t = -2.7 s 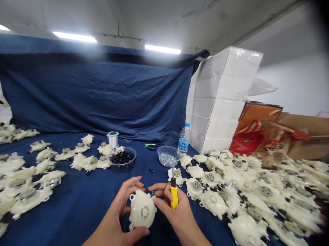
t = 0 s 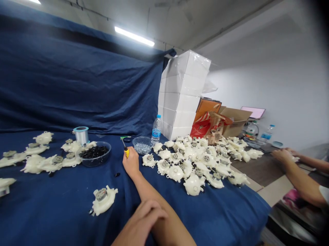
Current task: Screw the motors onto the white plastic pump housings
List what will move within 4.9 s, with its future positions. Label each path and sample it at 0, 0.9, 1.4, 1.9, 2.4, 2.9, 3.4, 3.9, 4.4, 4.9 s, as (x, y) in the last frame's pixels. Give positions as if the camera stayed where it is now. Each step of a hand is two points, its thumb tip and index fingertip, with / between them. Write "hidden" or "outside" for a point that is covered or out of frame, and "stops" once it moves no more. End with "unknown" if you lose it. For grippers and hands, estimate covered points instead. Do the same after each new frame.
yellow-handled screwdriver: (126, 151) (125, 151) (126, 151) (124, 152) (124, 151) (126, 150) (127, 150) (129, 149) (136, 164) (131, 172)
left hand: outside/(170, 214) outside/(177, 236) (166, 234)/(170, 211) (171, 243)/(173, 222) (174, 241)/(175, 219) (165, 239)/(170, 221) outside/(175, 223) outside/(166, 226) (114, 200)/(112, 188) (111, 203)/(113, 188)

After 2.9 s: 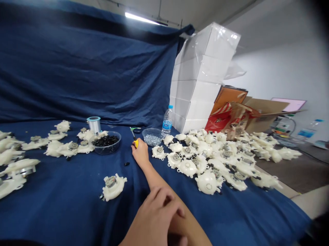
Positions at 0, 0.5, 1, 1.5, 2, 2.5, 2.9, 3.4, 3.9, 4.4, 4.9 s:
white plastic pump housing with motor: (113, 187) (113, 187) (113, 187) (117, 184) (116, 189) (114, 187) (116, 193) (117, 193) (118, 194) (109, 183) (108, 182)
yellow-handled screwdriver: (136, 141) (137, 141) (139, 140) (146, 156) (141, 163) (141, 163) (142, 166) (142, 165) (146, 160) (149, 129) (153, 128)
small black plastic clip: hidden hidden hidden hidden (125, 178) (125, 177) (124, 179) (125, 177) (125, 177) (115, 165) (114, 164)
left hand: (177, 238)/(183, 220) outside/(187, 223) outside/(178, 224) (124, 189)/(122, 177) (121, 191)/(122, 177) (119, 185)/(123, 172) (123, 175)/(122, 180) (125, 175)/(130, 174) (125, 174)/(127, 175) (113, 165)/(117, 166) (108, 162)/(113, 165)

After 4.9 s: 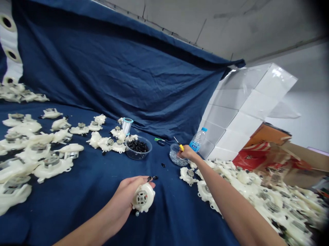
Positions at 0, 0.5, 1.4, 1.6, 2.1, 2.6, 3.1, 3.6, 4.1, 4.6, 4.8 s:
white plastic pump housing with motor: (143, 197) (144, 200) (141, 198) (141, 198) (141, 200) (140, 198) (140, 200) (138, 201) stops
yellow-handled screwdriver: (181, 147) (186, 144) (182, 148) (183, 148) (191, 145) (181, 157) (173, 179) (172, 201) (169, 211) (163, 221) (161, 223)
small black plastic clip: (150, 178) (151, 180) (149, 179) (149, 179) (149, 180) (148, 180) (148, 182) stops
left hand: (148, 175)/(147, 177) (148, 177)/(146, 179) (146, 176)/(144, 178) (146, 176)/(144, 178) (146, 177)/(144, 178) (145, 177)/(144, 178) (147, 182)/(149, 181) (146, 182)/(146, 181) (149, 182)/(151, 185) (149, 179)/(148, 181) (147, 180)/(146, 180)
right hand: (175, 150)/(176, 148) (177, 147)/(178, 145) (178, 152)/(179, 149) (179, 151)/(180, 149) (179, 146)/(179, 145) (165, 162)/(177, 161) (150, 183)/(167, 189) (154, 187)/(162, 203) (155, 191)/(158, 209) (156, 198)/(153, 210) (156, 199)/(153, 211)

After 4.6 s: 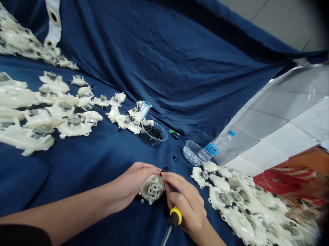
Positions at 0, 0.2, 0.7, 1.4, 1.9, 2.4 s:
white plastic pump housing with motor: (152, 189) (152, 189) (154, 191) (153, 191) (154, 196) (154, 196)
yellow-handled screwdriver: (175, 218) (172, 219) (182, 217) (189, 191) (193, 171) (196, 178)
small black plastic clip: (161, 174) (162, 173) (163, 172) (165, 171) (168, 168) hidden
left hand: (164, 168)/(160, 170) (162, 168)/(159, 168) (167, 179)/(168, 181) (163, 176)/(164, 174) (162, 164)/(161, 162) (180, 175)/(187, 177)
right hand: (170, 190)/(164, 202) (171, 192)/(164, 203) (170, 187)/(171, 206) (167, 178)/(178, 195) (169, 168)/(185, 179) (179, 173)/(190, 177)

